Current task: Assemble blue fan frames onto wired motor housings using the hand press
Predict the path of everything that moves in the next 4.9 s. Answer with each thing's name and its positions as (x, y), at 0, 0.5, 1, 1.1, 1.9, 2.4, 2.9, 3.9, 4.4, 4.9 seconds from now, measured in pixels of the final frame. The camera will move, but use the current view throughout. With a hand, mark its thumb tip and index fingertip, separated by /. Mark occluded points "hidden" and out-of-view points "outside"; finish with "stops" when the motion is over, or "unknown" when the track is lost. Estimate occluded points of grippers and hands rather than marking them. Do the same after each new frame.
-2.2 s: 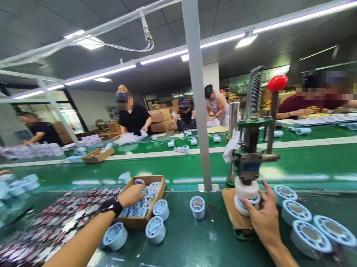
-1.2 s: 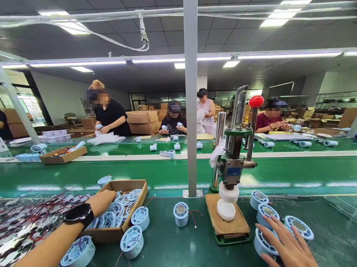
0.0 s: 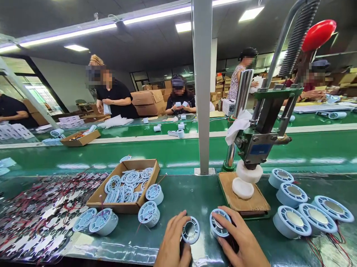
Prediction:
blue wired motor housing: (220, 223) (211, 236) (214, 228) (214, 228) (215, 205) (244, 206) (244, 181) (247, 184) stops
round blue fan frame: (190, 230) (211, 228) (215, 224) (215, 224) (217, 201) (245, 203) (245, 177) (247, 179) stops
press lever with red knob: (319, 36) (319, 36) (319, 36) (319, 36) (319, 36) (305, 25) (304, 29) (296, 44) outside hidden
blue wired motor housing: (126, 159) (126, 159) (126, 159) (126, 159) (126, 159) (126, 159) (126, 159) (161, 184) (180, 198) (184, 196)
left hand: (183, 242)/(190, 220) (205, 239)/(198, 211) (212, 239)/(213, 205) (213, 239)/(209, 202) (220, 211)/(215, 192) (249, 224)/(245, 194) (253, 184)/(245, 168) unknown
right hand: (222, 236)/(212, 215) (220, 241)/(217, 213) (221, 238)/(221, 209) (220, 237)/(223, 209) (346, 75)/outside outside/(290, 30) outside/(290, 29) (314, 27)/(287, 42) outside unknown

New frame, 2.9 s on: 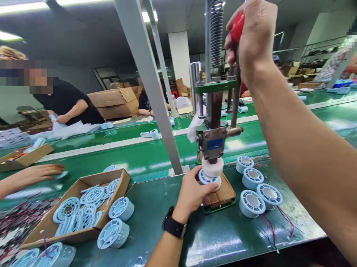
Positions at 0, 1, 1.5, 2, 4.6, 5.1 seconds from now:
press lever with red knob: (239, 27) (235, 43) (354, 55) hidden hidden hidden
blue wired motor housing: (111, 169) (137, 199) (150, 213) (154, 211) (145, 233) (125, 246)
right hand: outside/(228, 26) (245, 25)/(226, 40) outside/(287, 22) unknown

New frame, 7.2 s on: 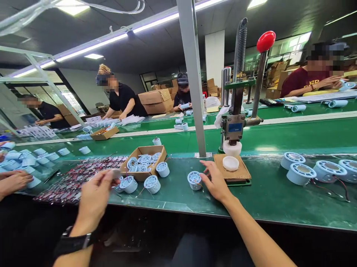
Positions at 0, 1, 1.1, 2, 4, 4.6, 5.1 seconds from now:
metal plate with wires: (115, 175) (207, 211) (212, 202) (212, 192) (192, 192) (201, 191) (204, 193)
left hand: (122, 173)/(125, 173) (207, 219)/(212, 205) unknown
right hand: (201, 174)/(197, 165) (211, 215)/(204, 206) (220, 207)/(210, 201) (218, 193)/(209, 191) (195, 195)/(189, 189) (205, 181)/(200, 181) (206, 199)/(205, 190)

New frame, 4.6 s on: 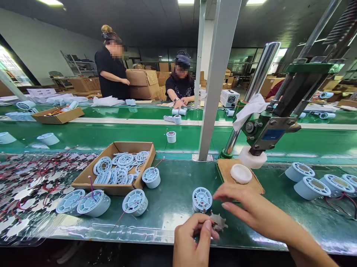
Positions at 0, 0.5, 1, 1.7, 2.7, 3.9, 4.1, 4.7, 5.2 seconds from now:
blue wired motor housing: (202, 200) (202, 200) (202, 200) (202, 200) (200, 203) (202, 203) (203, 203) (221, 217) (219, 209)
metal plate with wires: (218, 222) (223, 225) (206, 200) (203, 194) (201, 199) (201, 199) (202, 202) (217, 217) (215, 207)
round blue fan frame: hidden hidden hidden hidden hidden hidden hidden (124, 157) (169, 179)
right hand: (224, 207)/(215, 206) (233, 242)/(224, 221) (213, 209)/(200, 201) (208, 199)/(200, 198) (209, 202)/(199, 201) (217, 185)/(216, 188) (202, 219)/(195, 199) (217, 227)/(225, 199) (221, 221)/(217, 193)

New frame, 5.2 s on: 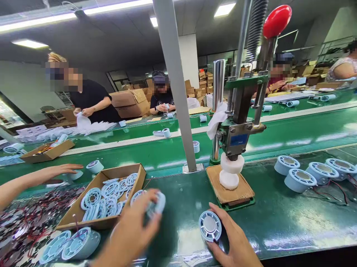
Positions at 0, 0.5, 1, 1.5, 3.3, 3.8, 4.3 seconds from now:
blue wired motor housing: (210, 227) (218, 239) (210, 234) (203, 202) (239, 171) hidden hidden
metal plate with wires: (209, 223) (218, 236) (210, 229) (203, 197) hidden hidden hidden
round blue fan frame: (156, 204) (187, 227) (210, 229) (203, 198) (239, 167) hidden hidden
left hand: (155, 210)/(157, 198) (189, 238)/(184, 212) (207, 246)/(204, 206) (210, 207)/(204, 190) (118, 185)/(120, 180) (126, 174)/(125, 177) (188, 226)/(188, 213)
right hand: (216, 239)/(209, 207) (224, 256)/(221, 223) (220, 246)/(217, 208) (247, 164)/(237, 133) (234, 168)/(240, 153) unknown

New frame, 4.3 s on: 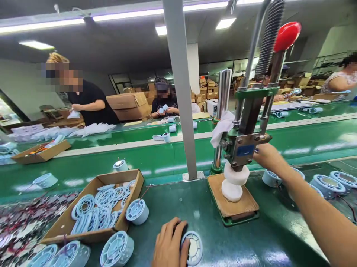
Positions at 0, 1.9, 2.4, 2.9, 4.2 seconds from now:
press lever with red knob: (286, 36) hidden hidden (293, 28) (296, 38)
blue wired motor housing: hidden (209, 258) (210, 251) (211, 211) (239, 191)
round blue fan frame: (192, 248) (208, 251) (210, 247) (214, 208) (239, 184)
blue wired motor housing: (120, 165) (120, 165) (120, 165) (120, 165) (151, 165)
left hand: (188, 240)/(188, 225) outside/(201, 232) (205, 262)/(199, 230) (215, 217)/(207, 197) (158, 163)/(157, 159)
right hand: (254, 156)/(253, 151) outside/(209, 231) outside (294, 57)/(291, 43) outside/(287, 37)

